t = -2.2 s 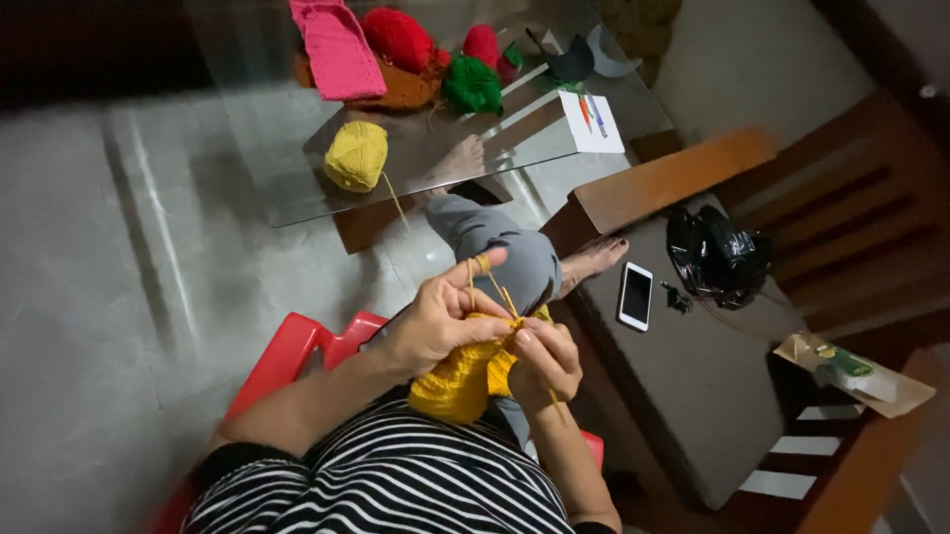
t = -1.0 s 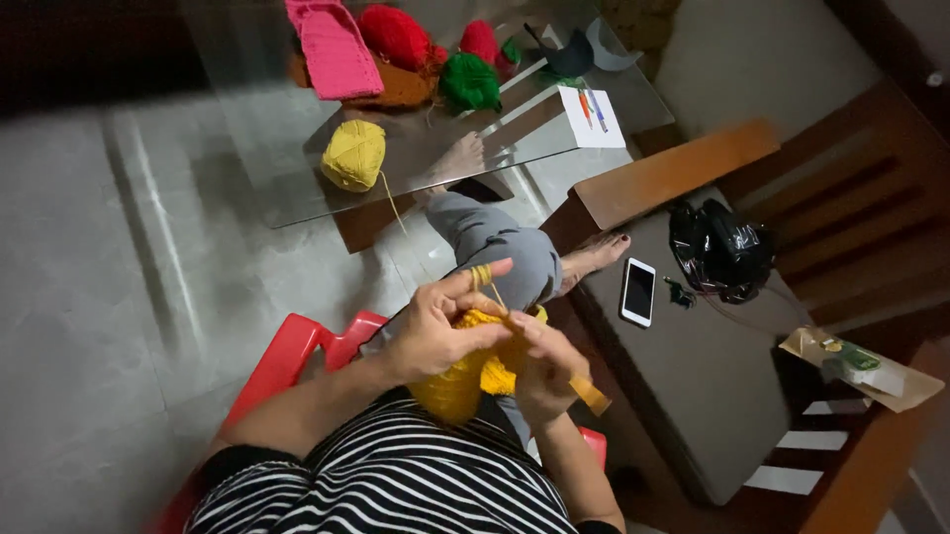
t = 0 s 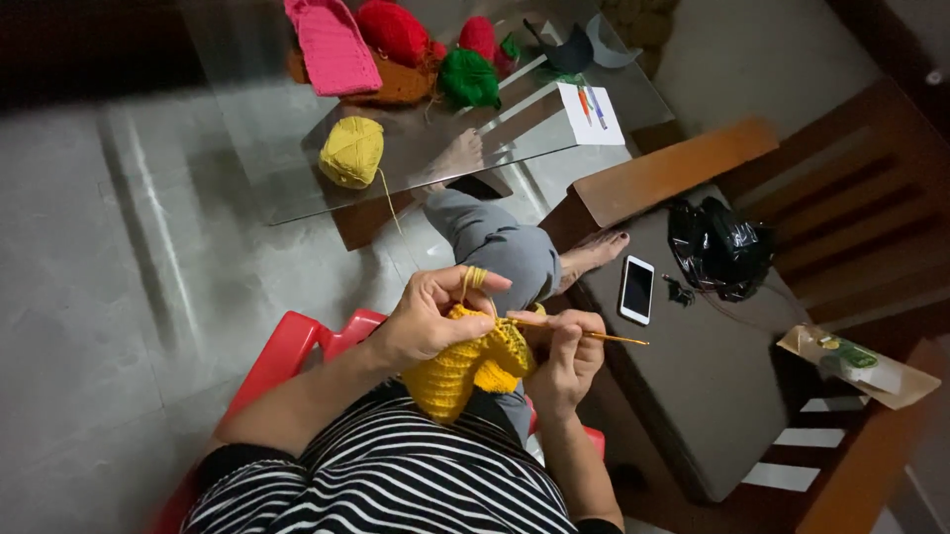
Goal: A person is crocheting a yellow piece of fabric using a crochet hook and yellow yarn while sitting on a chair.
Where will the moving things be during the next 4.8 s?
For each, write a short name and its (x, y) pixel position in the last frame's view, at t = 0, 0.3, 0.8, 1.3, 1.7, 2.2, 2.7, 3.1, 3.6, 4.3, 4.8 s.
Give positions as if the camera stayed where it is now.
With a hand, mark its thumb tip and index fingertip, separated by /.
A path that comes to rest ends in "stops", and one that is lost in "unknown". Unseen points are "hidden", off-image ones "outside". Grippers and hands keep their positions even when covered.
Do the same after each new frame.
yellow crocheted fabric: (460, 368) (461, 370) (460, 369) (468, 366) (466, 359) (459, 387) (461, 376) (458, 370) (459, 371) (458, 387) (456, 386)
gold crochet hook: (572, 331) (568, 360) (576, 344) (576, 332) (576, 339) (542, 362) (555, 342) (570, 353) (578, 345) (526, 356) (526, 343)
left hand: (496, 326)/(504, 281) (498, 324)/(508, 276) (496, 321)/(504, 288) (493, 317)/(466, 320) (476, 290)/(449, 304) (513, 346)/(502, 255) (504, 343)/(497, 248) (493, 325)/(496, 247) (493, 325)/(505, 258) (502, 336)/(511, 271) (502, 336)/(513, 272)
right hand: (579, 329)/(551, 328) (556, 349)/(543, 335) (582, 344)/(553, 336) (579, 324)/(560, 322) (571, 333)/(550, 333) (548, 369)/(522, 348) (551, 342)/(536, 326) (561, 348)/(547, 332) (584, 346)/(562, 331) (503, 333)/(499, 327) (528, 360)/(500, 327)

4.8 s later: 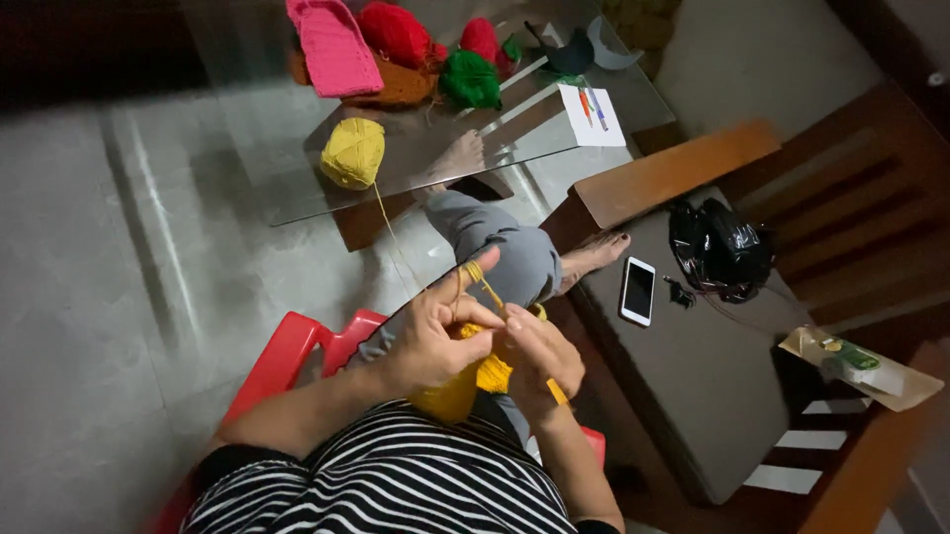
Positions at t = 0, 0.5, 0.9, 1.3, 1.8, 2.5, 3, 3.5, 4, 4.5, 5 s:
yellow crocheted fabric: (457, 387) (459, 375) (458, 370) (462, 367) (460, 374) (458, 371) (463, 377) (464, 376) (464, 377) (457, 377) (456, 376)
gold crochet hook: (527, 344) (557, 358) (566, 359) (556, 365) (550, 360) (560, 369) (541, 355) (553, 358) (543, 362) (542, 374) (517, 363)
left hand: (503, 336)/(514, 273) (497, 333)/(490, 248) (491, 320)/(489, 248) (488, 316)/(489, 255) (499, 329)/(488, 237) (490, 319)/(493, 254) (499, 322)/(493, 245) (497, 320)/(491, 243) (491, 318)/(495, 255) (493, 322)/(502, 255) (494, 323)/(501, 270)
right hand: (529, 361)/(502, 328) (542, 354)/(531, 337) (546, 349)/(536, 335) (538, 350)/(524, 333) (531, 340)/(524, 336) (541, 357)/(530, 343) (524, 329)/(518, 331) (542, 347)/(538, 338) (543, 362)/(532, 351) (524, 368)/(520, 361) (505, 345)/(494, 344)

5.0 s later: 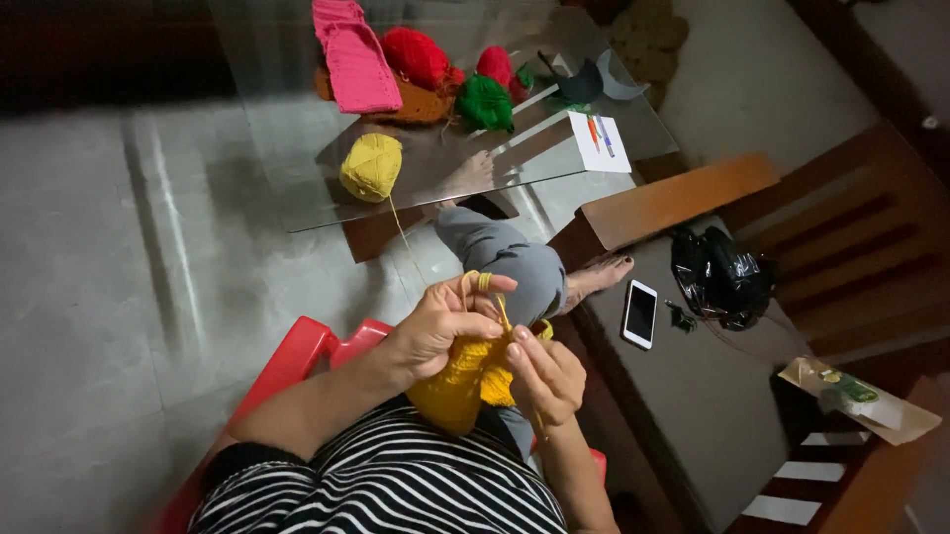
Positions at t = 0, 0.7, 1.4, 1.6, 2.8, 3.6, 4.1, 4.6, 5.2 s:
gold crochet hook: (524, 371) (540, 364) (524, 345) (529, 355) (548, 379) (582, 351) (568, 339) (573, 341) (578, 345)
left hand: (502, 332)/(510, 282) (511, 338)/(501, 258) (504, 334)/(506, 278) (508, 334)/(506, 267) (500, 324)/(503, 287) (509, 350)/(517, 292) (513, 346)/(519, 289) (503, 355)/(522, 306) (491, 347)/(516, 307)
right hand: (513, 353)/(502, 351) (549, 386)/(504, 344) (544, 382)/(505, 329) (507, 348)/(506, 339) (532, 379)/(530, 355) (597, 353)/(573, 344) (576, 340)/(555, 331) (584, 342)/(560, 335) (591, 348)/(564, 343)

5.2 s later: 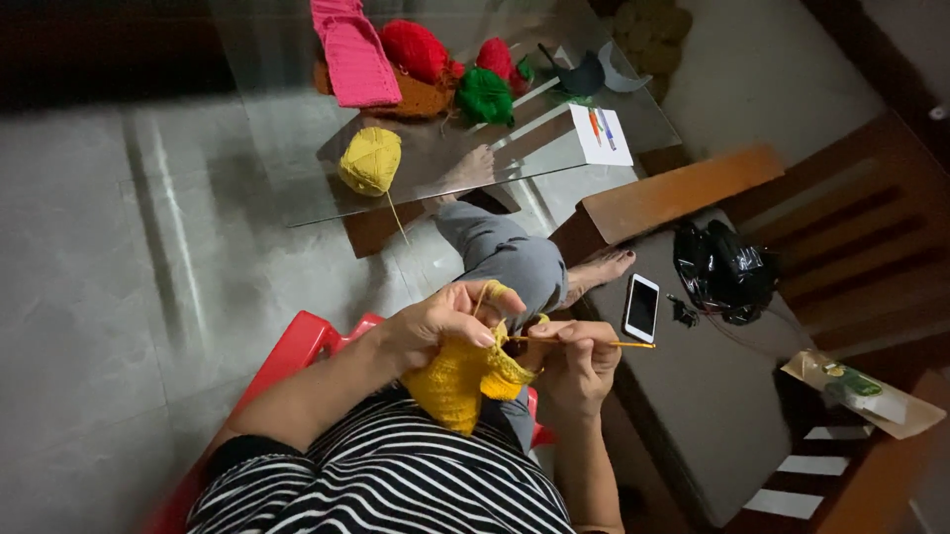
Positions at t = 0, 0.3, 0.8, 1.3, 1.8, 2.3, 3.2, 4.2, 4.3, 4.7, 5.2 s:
yellow crocheted fabric: (460, 381) (462, 386) (468, 380) (467, 342) (477, 311) (447, 307) (462, 296) (463, 301) stops
gold crochet hook: (579, 341) (556, 337) (559, 323) (519, 257) (503, 224) (471, 217) (454, 216) (471, 229) stops
left hand: (491, 343)/(517, 303) (527, 349)/(531, 283) (519, 346)/(526, 277) (489, 258)/(476, 271) (474, 237)/(447, 254) (434, 230)/(423, 240) (422, 227)/(407, 233) (438, 241)/(425, 243) (440, 238)/(426, 246) (442, 240)/(422, 253) (445, 244)/(422, 257)
right hand: (592, 344)/(565, 339) (554, 334)/(538, 330) (555, 315)/(544, 313) (505, 336)/(514, 332) (571, 281)/(580, 281) (496, 320)/(512, 271) (581, 267)/(585, 295) (584, 267)/(599, 285) (582, 268)/(595, 284) (585, 268)/(606, 280) (586, 268)/(604, 281)

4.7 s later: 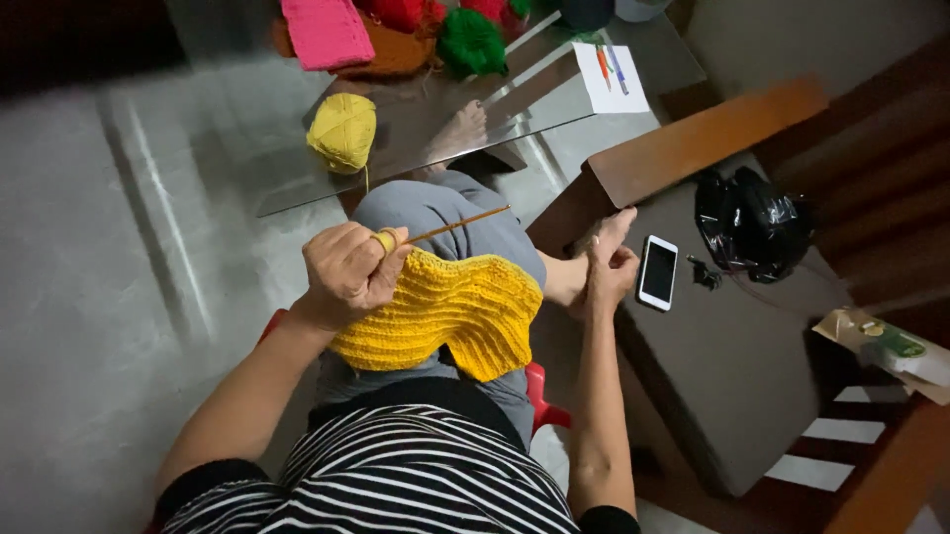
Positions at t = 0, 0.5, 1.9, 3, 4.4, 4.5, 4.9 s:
yellow crocheted fabric: (439, 311) (443, 312) (454, 340) (440, 380) (439, 371) (439, 371) (442, 360)
gold crochet hook: (445, 227) (446, 229) (485, 279) (514, 347) (489, 361) (497, 353) (532, 338)
left hand: (408, 242)/(387, 257) (411, 247)/(388, 261) (448, 286)/(426, 304) (484, 333)/(492, 264) (465, 305)/(466, 307) (470, 314)/(471, 272) (470, 311)/(467, 268)
right hand: (591, 242)/(615, 253) (593, 242)/(613, 255) (547, 243)/(535, 253) (499, 331)/(487, 310) (460, 319)/(455, 312) (474, 316)/(472, 319) (498, 315)/(491, 307)

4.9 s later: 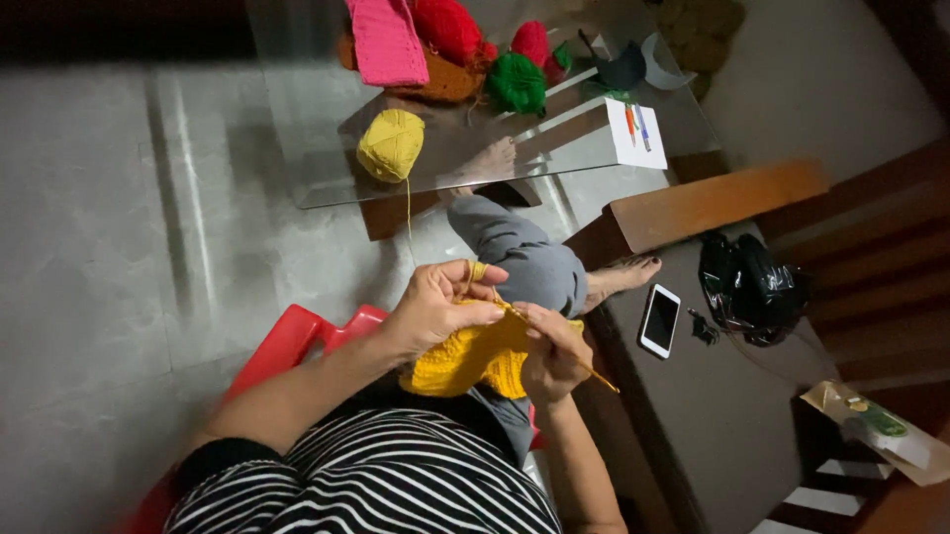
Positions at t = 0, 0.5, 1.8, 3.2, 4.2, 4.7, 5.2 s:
yellow crocheted fabric: (469, 359) (471, 357) (473, 384) (480, 364) (481, 362) (477, 367) (468, 369)
gold crochet hook: (560, 347) (567, 325) (536, 350) (556, 335) (574, 341) (583, 349) (567, 339)
left hand: (503, 315)/(502, 276) (499, 316)/(504, 290) (498, 334)/(479, 235) (511, 316)/(497, 255) (508, 319)/(495, 239) (497, 329)/(518, 271) (501, 316)/(507, 242)
right hand: (529, 322)/(523, 314) (549, 312)/(539, 318) (514, 327)/(511, 323) (522, 319)/(521, 310) (560, 336)/(551, 324) (570, 342)/(552, 336) (554, 335)/(547, 319)

